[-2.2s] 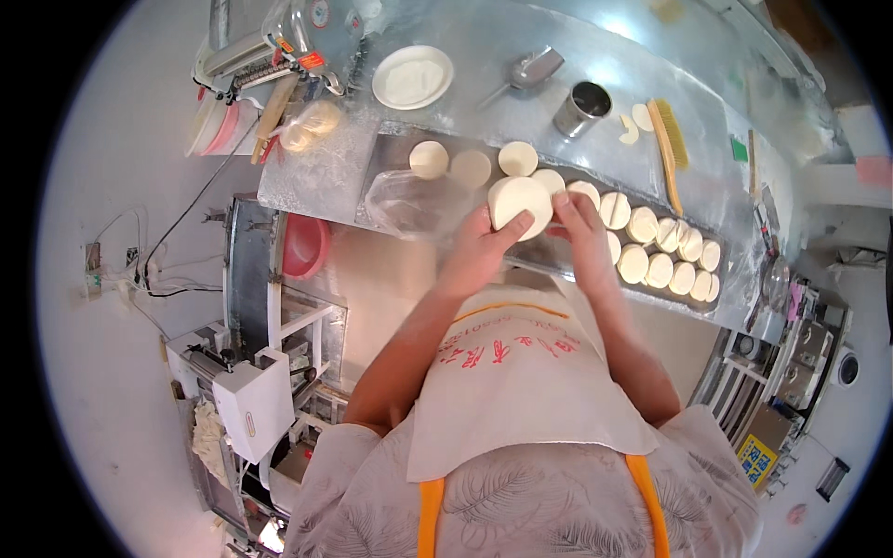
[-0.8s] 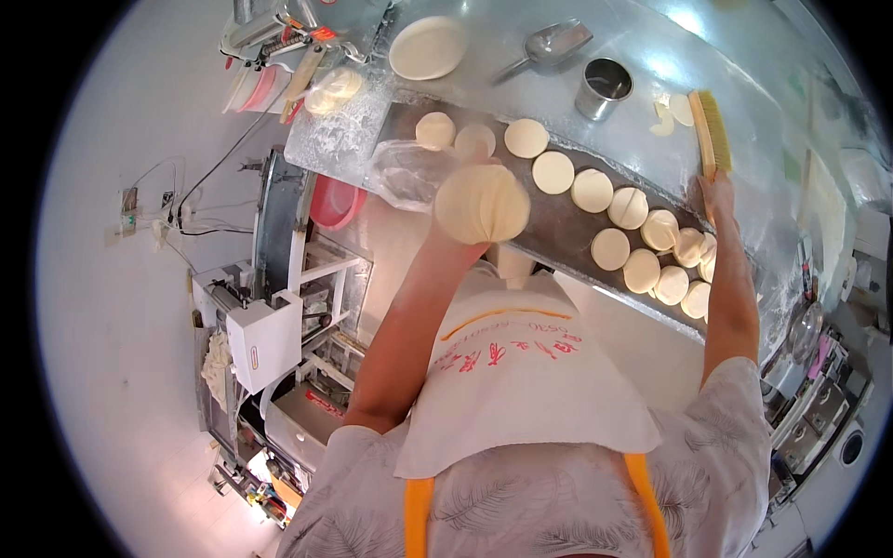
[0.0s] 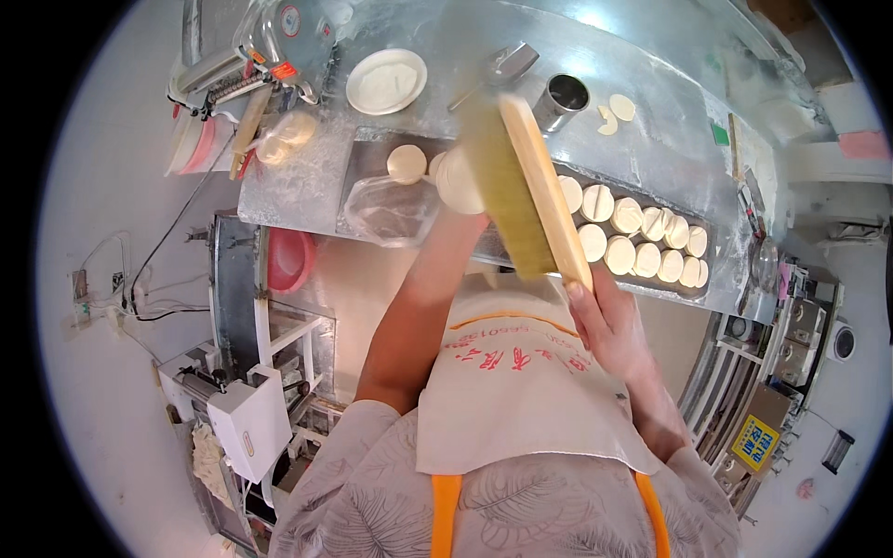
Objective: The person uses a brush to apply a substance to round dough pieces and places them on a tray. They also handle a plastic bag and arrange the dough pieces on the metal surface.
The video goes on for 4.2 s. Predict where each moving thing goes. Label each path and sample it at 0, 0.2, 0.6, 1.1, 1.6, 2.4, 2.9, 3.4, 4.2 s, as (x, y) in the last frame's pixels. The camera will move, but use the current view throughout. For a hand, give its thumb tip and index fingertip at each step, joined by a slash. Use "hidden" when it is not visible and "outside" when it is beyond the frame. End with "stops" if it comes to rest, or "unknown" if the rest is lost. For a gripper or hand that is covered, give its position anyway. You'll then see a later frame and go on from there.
wooden brush with yellow bristles: (537, 202) (556, 246) (552, 238) (572, 186) (560, 187) (511, 228) (544, 196) (541, 242) (507, 257)
stack of round dough wrappers: (463, 179) (453, 168) (433, 172) (432, 174) (445, 175) (440, 176) (437, 177) (425, 167) (402, 164)
left hand: (473, 123)/(488, 138) (442, 122)/(454, 136) (436, 129)/(455, 134) (436, 126)/(444, 155) (443, 129)/(452, 137) (430, 129)/(453, 121) (429, 129)/(442, 120) (416, 143)/(421, 117) (400, 123)/(412, 130)
right hand: (572, 287)/(582, 299) (593, 316)/(594, 329) (579, 297)/(573, 313) (604, 299)/(589, 307) (598, 291)/(589, 297) (565, 312)/(566, 316) (591, 298)/(583, 301) (584, 333)/(588, 328) (566, 334)/(570, 333)

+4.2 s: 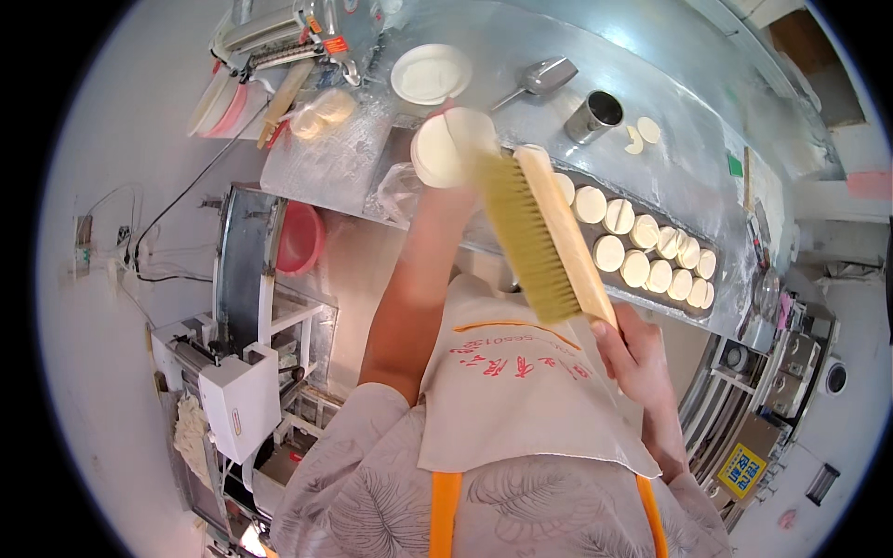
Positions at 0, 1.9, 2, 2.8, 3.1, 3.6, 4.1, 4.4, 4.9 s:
wooden brush with yellow bristles: (551, 244) (557, 220) (569, 222) (565, 155) (523, 153) (526, 162) (584, 206) (571, 194) (586, 164)
stack of round dough wrappers: (452, 148) (433, 141) (430, 141) (455, 153) (458, 157) (443, 141) (419, 143) (446, 150) (444, 161)
left hand: (456, 109)/(466, 117) (438, 101)/(455, 94) (436, 103)/(450, 96) (451, 103)/(469, 103) (489, 130)/(483, 99) (451, 88)/(473, 84) (429, 90)/(434, 117) (442, 101)/(463, 119) (438, 114)/(442, 138)
right hand: (598, 324)/(598, 326) (594, 294)/(591, 297) (600, 296)/(594, 299) (608, 255)/(594, 261) (579, 258)/(575, 262) (578, 271)/(579, 268) (620, 295)/(608, 295) (617, 288)/(606, 286) (618, 258)/(603, 268)

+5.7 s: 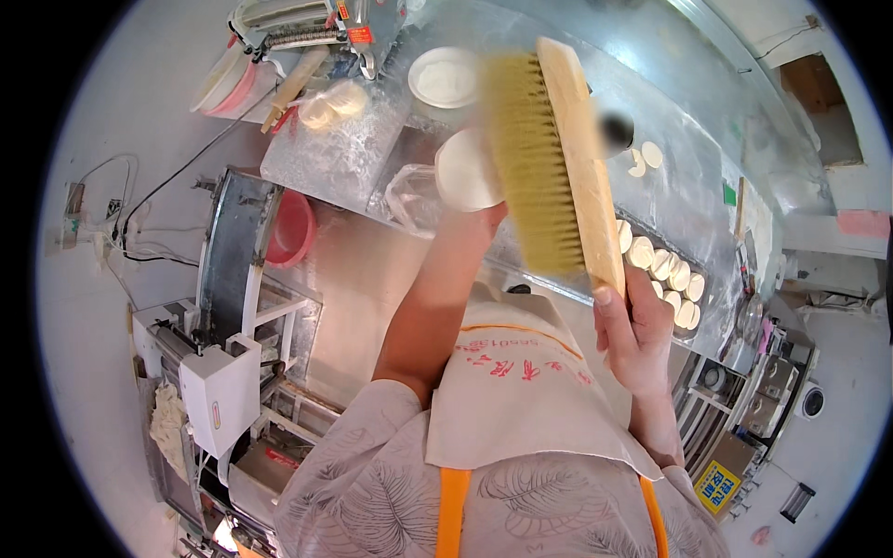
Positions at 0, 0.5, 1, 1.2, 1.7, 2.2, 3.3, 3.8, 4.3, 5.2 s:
wooden brush with yellow bristles: (561, 174) (525, 202) (549, 210) (562, 220) (608, 211) (655, 229) (662, 170) stops
stack of round dough wrappers: (470, 170) (471, 176) (464, 189) (467, 186) (486, 191) (480, 199) (493, 243) (464, 250) (476, 237) (495, 230)
single round dough wrapper: hidden hidden hidden hidden (520, 205) (521, 211) (535, 237) (546, 238) (497, 222) hidden
left hand: (483, 111)/(502, 131) (487, 117)/(495, 144) (458, 142)/(494, 129) (458, 133)/(501, 124) (486, 144)/(514, 147) (498, 144)/(495, 184) (492, 178)/(510, 221) (464, 191)/(477, 232) (481, 189)/(503, 205) (480, 188)/(478, 207)
right hand: (601, 288)/(602, 279) (551, 308)/(571, 283) (586, 304)/(593, 297) (594, 311)/(601, 307) (626, 304)/(624, 305) (657, 249)/(643, 255) (544, 242)/(559, 240) (552, 237)/(557, 236) (509, 250)/(499, 230) (504, 233)/(502, 220)

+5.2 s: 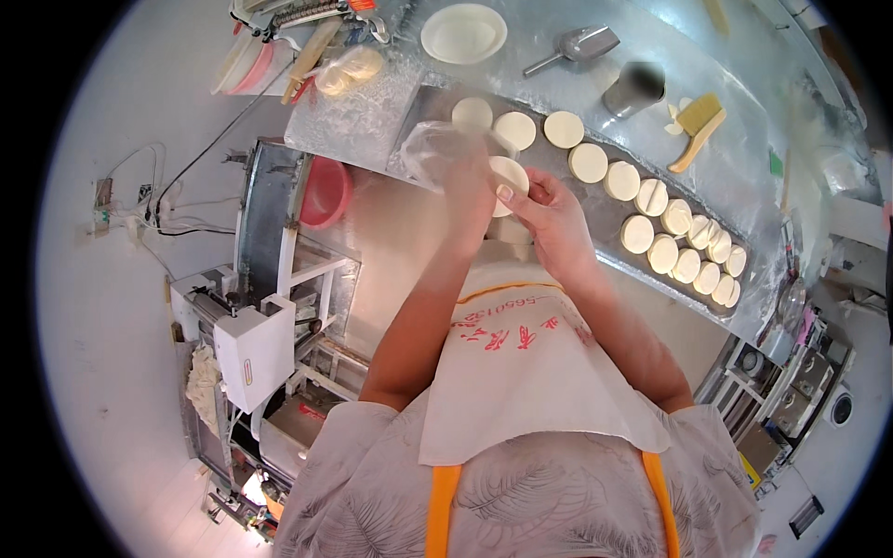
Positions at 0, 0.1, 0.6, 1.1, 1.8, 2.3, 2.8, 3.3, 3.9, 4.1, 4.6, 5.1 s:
wooden brush with yellow bristles: (699, 128) (699, 128) (699, 128) (699, 128) (699, 130) (634, 176) (726, 159) (712, 137) stops
stack of round dough wrappers: (505, 186) (501, 190) (522, 204) (531, 175) (575, 181) (583, 162) (598, 148) (607, 180) (623, 212) (618, 214) (590, 208) (580, 214)
left hand: (488, 142)/(491, 161) (483, 145)/(483, 165) (513, 191)/(508, 181) (512, 165)/(516, 155) (554, 153)/(574, 158) (589, 146)/(585, 134) (592, 145)/(591, 132) (590, 150)/(609, 152) (591, 175)/(606, 179) (588, 177)/(607, 183) (560, 171)/(588, 179) (554, 176)/(582, 184)
right hand: (509, 187)/(513, 174) (509, 192)/(509, 175) (543, 192)/(529, 181) (547, 215)/(536, 181) (683, 146)/(692, 155) (686, 247)/(676, 251) (730, 215)/(717, 229) (708, 157)/(706, 163) (619, 255)/(626, 169) (611, 257)/(618, 171) (607, 203)/(615, 180) (606, 203)/(615, 196)

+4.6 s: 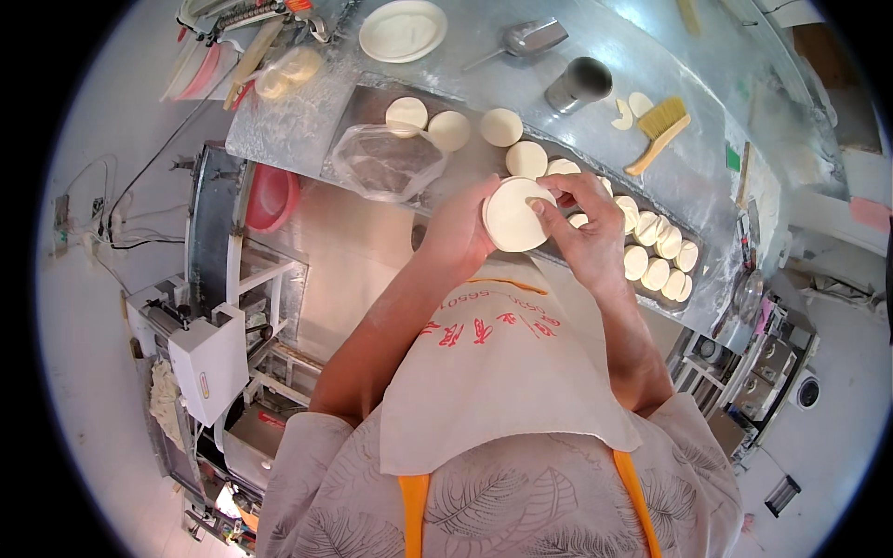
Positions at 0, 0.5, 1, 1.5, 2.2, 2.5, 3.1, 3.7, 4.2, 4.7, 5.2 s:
stack of round dough wrappers: (518, 215) (507, 221) (501, 226) (490, 230) (431, 202) (386, 172) (374, 161) (371, 158) (362, 152) stops
clear plastic bag: (388, 162) (388, 162) (388, 162) (388, 162) (388, 162) (388, 162) (365, 166) (376, 168) stops
stack of round dough wrappers: (578, 223) (578, 223) (578, 223) (578, 223) (578, 223) (578, 223) (578, 223) (578, 223) (578, 223) (578, 223) (547, 244)
left hand: (488, 175)/(519, 181) (480, 180)/(513, 188) (471, 182)/(505, 191) (463, 184)/(497, 194) (404, 186)/(414, 174) (363, 173)/(364, 163) (397, 202)/(376, 183) (424, 201)/(424, 196) (427, 202)/(427, 189) (457, 267)/(457, 268) (534, 258)/(530, 256)
right hand: (536, 208)/(545, 184) (535, 209)/(545, 202) (522, 202)/(530, 180) (507, 211)/(502, 192) (432, 185)/(423, 190) (381, 166)/(378, 161) (372, 155)/(378, 142) (369, 151)/(370, 138) (404, 184)/(399, 167) (590, 237)/(594, 226) (560, 241)/(565, 238)

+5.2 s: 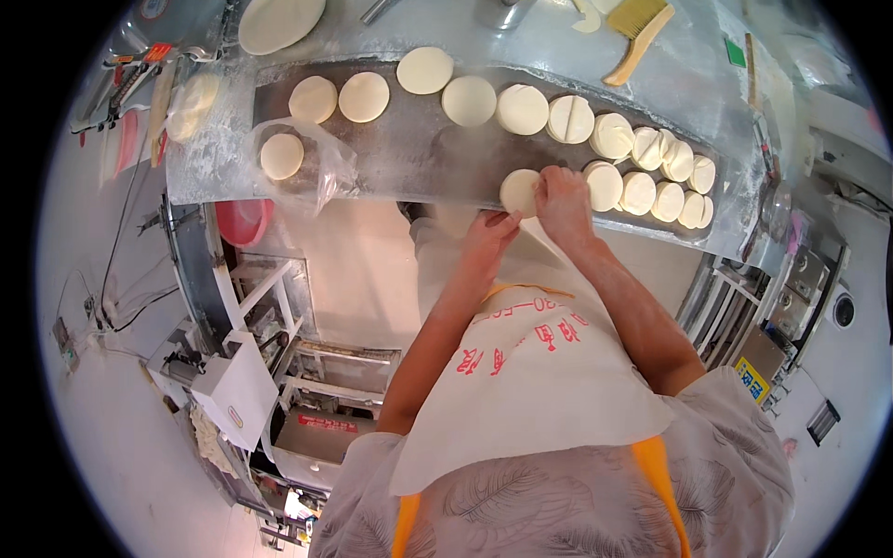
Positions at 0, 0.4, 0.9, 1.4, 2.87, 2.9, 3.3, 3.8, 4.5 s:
stack of round dough wrappers: (523, 193) (502, 221) (513, 160) (521, 145) (573, 122) (570, 128) (571, 123) (504, 128) (527, 154)
left hand: (512, 212)/(510, 208) (495, 216)/(499, 211) (499, 159)/(484, 151) (498, 142)/(488, 131) (431, 163)/(447, 173) (434, 164)/(448, 173) (447, 151)/(461, 162) (443, 91)/(485, 111) (480, 94)/(526, 106)
right hand: (540, 184)/(546, 180) (524, 181)/(513, 199) (566, 139)/(544, 151) (564, 128)/(543, 137) (575, 113)/(584, 94) (574, 114)/(584, 97) (582, 109)/(587, 96) (512, 121)/(534, 95) (538, 142)/(553, 124)

